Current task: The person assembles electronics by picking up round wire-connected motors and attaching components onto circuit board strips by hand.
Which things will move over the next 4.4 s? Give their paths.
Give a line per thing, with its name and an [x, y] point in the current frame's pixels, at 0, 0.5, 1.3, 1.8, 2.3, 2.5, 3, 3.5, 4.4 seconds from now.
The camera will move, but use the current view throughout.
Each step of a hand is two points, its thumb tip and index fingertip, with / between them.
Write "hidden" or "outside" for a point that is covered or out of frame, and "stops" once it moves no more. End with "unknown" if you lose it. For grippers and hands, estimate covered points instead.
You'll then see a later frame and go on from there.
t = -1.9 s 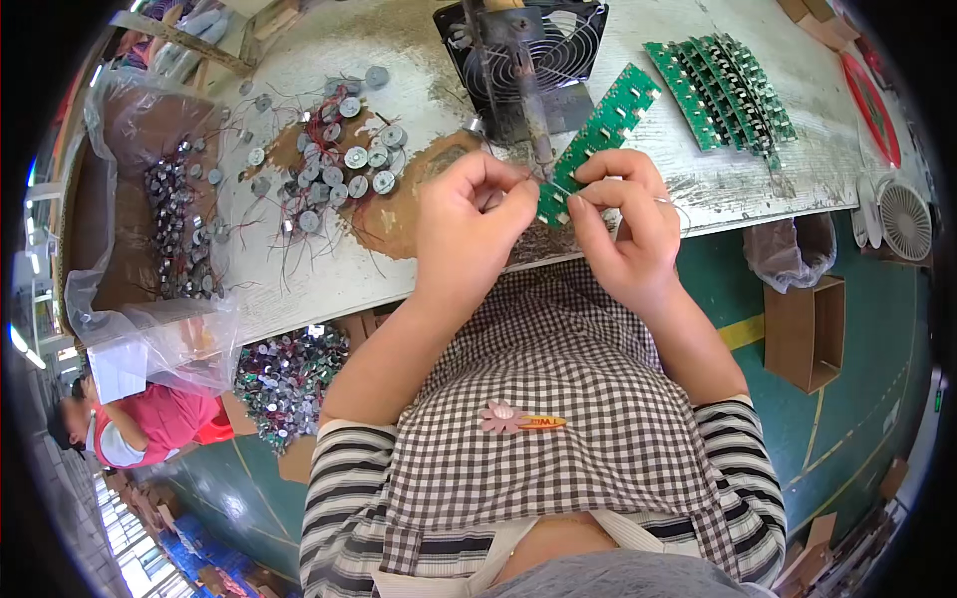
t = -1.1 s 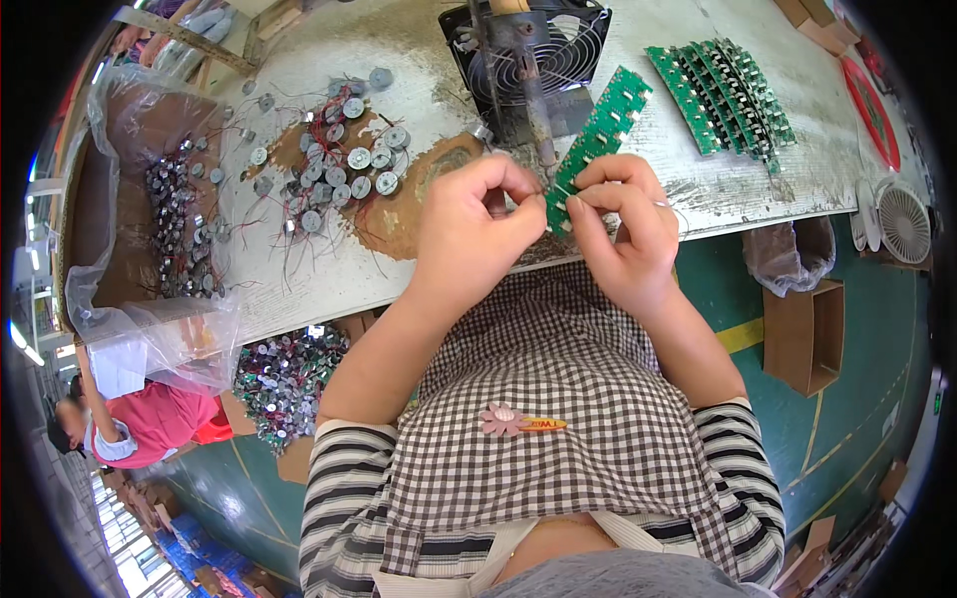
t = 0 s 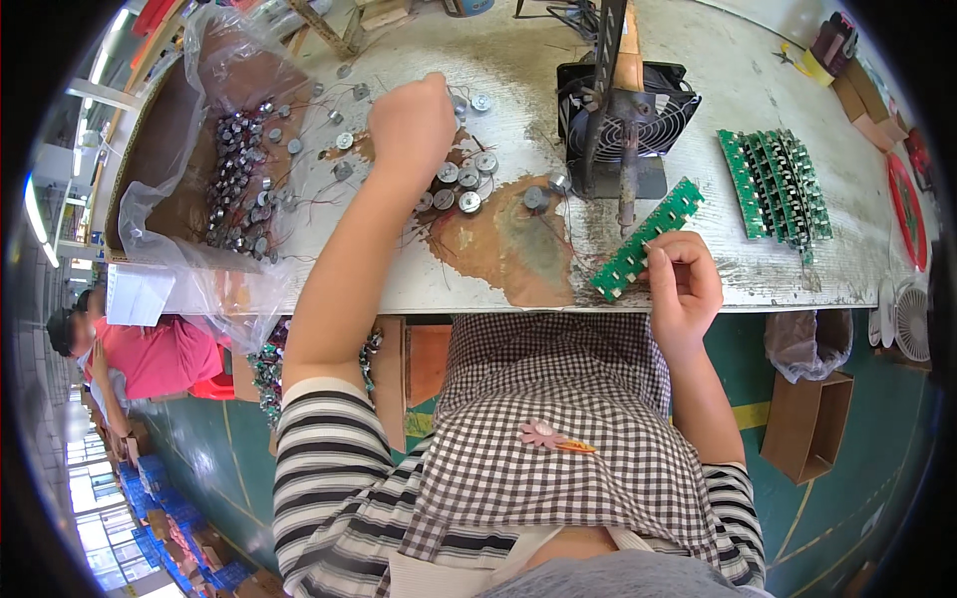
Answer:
green circuit board strip: [648, 239] [669, 243] [647, 244] [649, 223] [646, 240] [645, 238] [646, 240] [634, 255] [634, 260]
round silver motor with wires: hidden hidden [551, 319] hidden hidden hidden hidden [543, 220] [543, 220]
left hand: [435, 105]/[432, 100] [523, 200]/[517, 154] [600, 261]/[595, 259] [606, 247]/[599, 248] [609, 255]/[603, 256] [608, 249]/[600, 251] [613, 254]/[602, 256] [474, 144]/[470, 131] [402, 115]/[408, 115]
right hand: [655, 251]/[660, 256] [676, 259]/[675, 264] [637, 276]/[649, 275] [634, 256]/[645, 256] [635, 274]/[649, 275] [634, 266]/[644, 269] [634, 268]/[646, 268] [657, 253]/[664, 260] [653, 270]/[663, 270]

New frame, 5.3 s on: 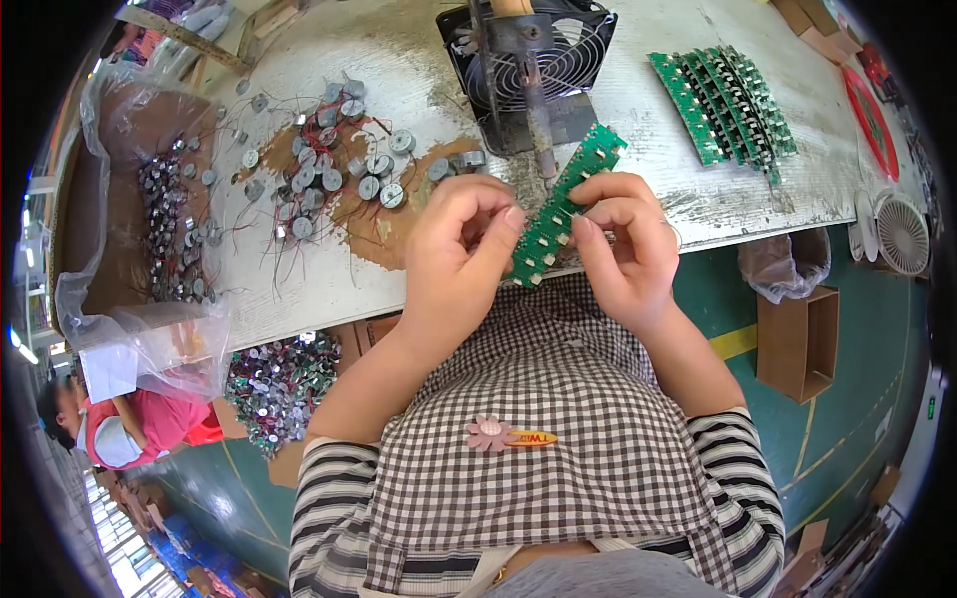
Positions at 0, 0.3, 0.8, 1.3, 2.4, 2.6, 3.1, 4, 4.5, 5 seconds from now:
green circuit board strip: [564, 203] [566, 202] [567, 188] [562, 207] [571, 219] [559, 226] [560, 223] [554, 227] [555, 219] [555, 213]
round silver motor with wires: hidden hidden hidden hidden hidden hidden [440, 247] [472, 224] [489, 213] [492, 210]
thin solder wire: [668, 226] [667, 222] [671, 207] [663, 222] hidden hidden hidden [665, 224] [667, 213] [665, 207]
left hand: [513, 210]/[509, 210] [531, 201]/[525, 211] [535, 187]/[527, 195] [530, 205]/[522, 211] [442, 139]/[436, 121] [354, 119]/[361, 100] [402, 170]/[414, 158] [517, 209]/[510, 204] [532, 199]/[527, 200] [536, 198]/[530, 200]
right hand: [583, 222]/[587, 222] [576, 223]/[584, 219] [570, 208]/[583, 204] [570, 219]/[580, 217] [606, 192]/[611, 194] [597, 198]/[602, 201] [588, 212]/[603, 215] [575, 222]/[589, 222] [573, 215]/[584, 215] [568, 207]/[581, 205]

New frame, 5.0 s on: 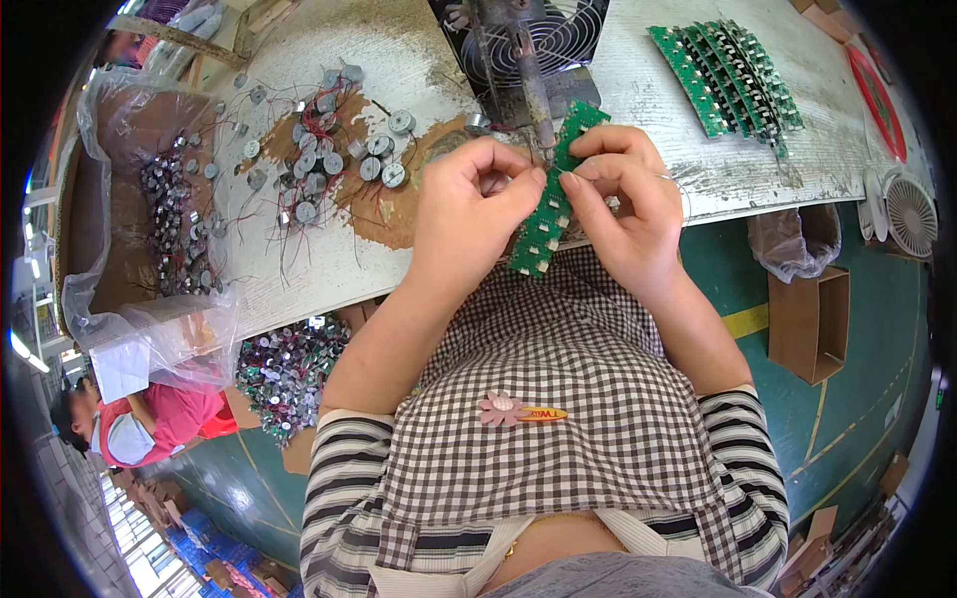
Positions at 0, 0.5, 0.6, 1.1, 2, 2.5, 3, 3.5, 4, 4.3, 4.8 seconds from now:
green circuit board strip: [558, 187] [556, 187] [558, 186] [555, 203] [555, 213] [559, 215] [559, 215] [549, 219] stops
round silver motor with wires: hidden hidden hidden hidden hidden hidden [361, 166] [482, 261] [481, 252] [481, 246] hidden
left hand: [538, 173]/[532, 174] [538, 179]/[531, 175] [538, 177]/[532, 176] [538, 175]/[531, 180] [416, 104]/[398, 82] [318, 78]/[317, 79] [326, 160]/[298, 123] [512, 186]/[512, 189] [518, 178]/[511, 179] [513, 182]/[509, 177] [536, 178]/[531, 181]
right hand: [570, 180]/[584, 178] [572, 180]/[585, 181] [572, 180]/[587, 179] [573, 192]/[584, 191] [615, 164]/[618, 166] [607, 160]/[611, 163] [617, 171]/[618, 165] [585, 191]/[593, 188] [578, 194]/[585, 194] stops

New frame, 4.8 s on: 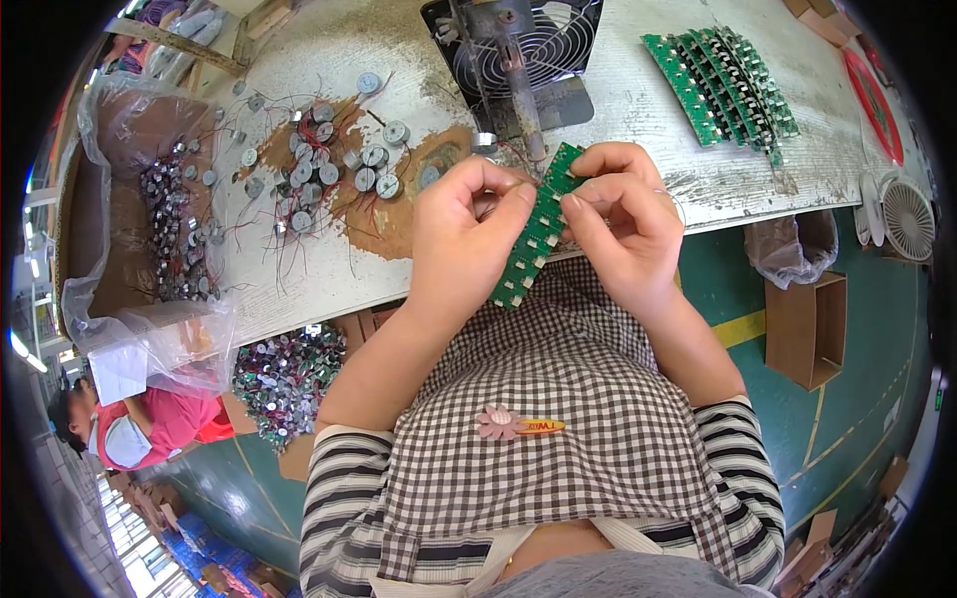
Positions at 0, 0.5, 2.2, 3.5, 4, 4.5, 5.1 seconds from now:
green circuit board strip: [540, 226] [540, 221] [540, 233] [549, 235] [556, 233] [532, 240] [529, 248]
round silver motor with wires: hidden hidden hidden hidden hidden [404, 287] [486, 214]
left hand: [529, 190]/[523, 192] [528, 183]/[522, 185] [531, 192]/[525, 194] [376, 135]/[409, 103] [331, 121]/[327, 115] [410, 219]/[417, 213] [529, 204]/[527, 198]
right hand: [570, 204]/[577, 203] [568, 195]/[575, 197] [572, 209]/[583, 208] [583, 186]/[592, 187] [596, 186]/[598, 190] [607, 196]/[604, 201] [570, 219]/[578, 216]

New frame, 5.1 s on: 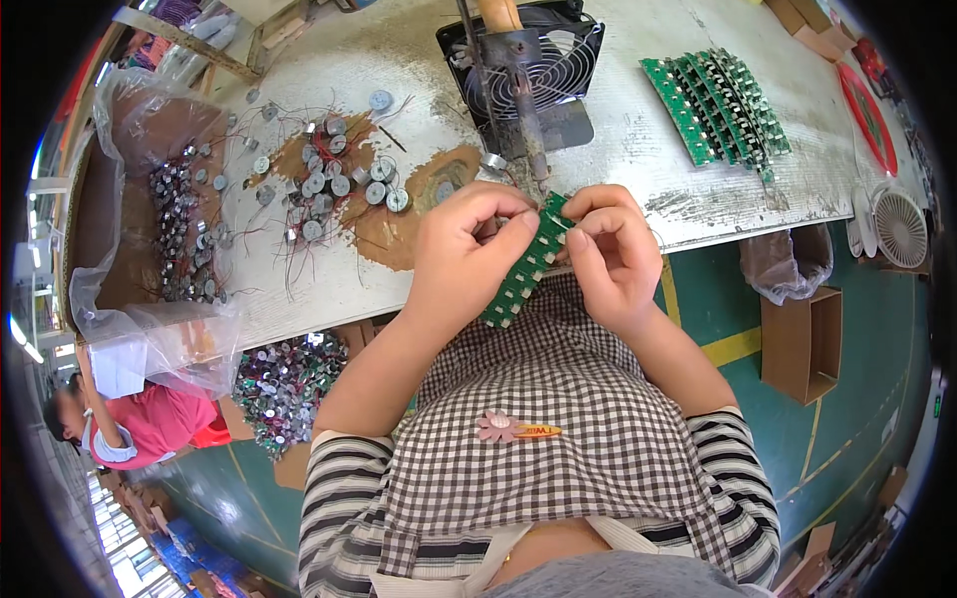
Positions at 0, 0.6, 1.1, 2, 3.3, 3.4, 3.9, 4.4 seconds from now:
green circuit board strip: [531, 262] [529, 257] [524, 269] [535, 262] [379, 294] [379, 295] [392, 287] [392, 277]
thin solder wire: [649, 224] [654, 221] [651, 227] hidden hidden hidden [481, 276] hidden
left hand: [531, 220]/[529, 215] [529, 207]/[529, 210] [536, 209]/[532, 213] [443, 229]/[461, 173] [336, 261]/[368, 249] [343, 275]/[369, 258] [364, 256]/[386, 247] [361, 273]/[383, 258]
right hand: [570, 234]/[577, 232] [562, 218]/[572, 218] [565, 225]/[573, 221] [582, 211]/[590, 202] [361, 270]/[381, 266] [356, 259]/[375, 248] [383, 289]/[405, 288] [423, 265]/[427, 254]

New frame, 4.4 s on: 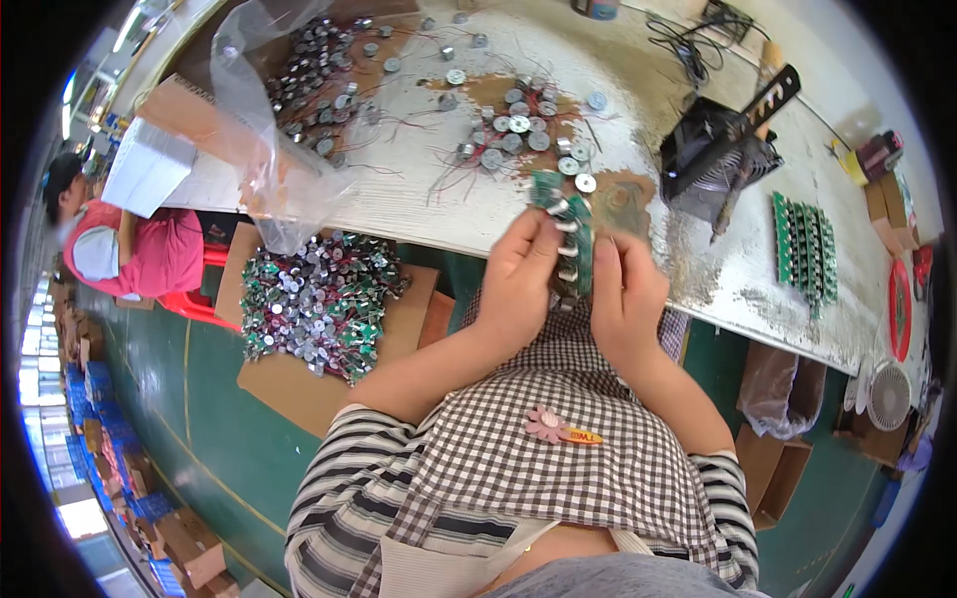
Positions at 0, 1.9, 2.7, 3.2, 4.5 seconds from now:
thin solder wire: hidden [830, 453] [852, 431] [731, 354] hidden
left hand: [551, 219]/[571, 220] [342, 275]/[340, 249] [457, 269]/[449, 260] [526, 162]/[510, 131] [603, 248]/[598, 246]
right hand: [603, 245]/[604, 238] [759, 432]/[723, 370] [878, 486]/[877, 485] [682, 337]/[685, 310] [771, 288]/[790, 280]

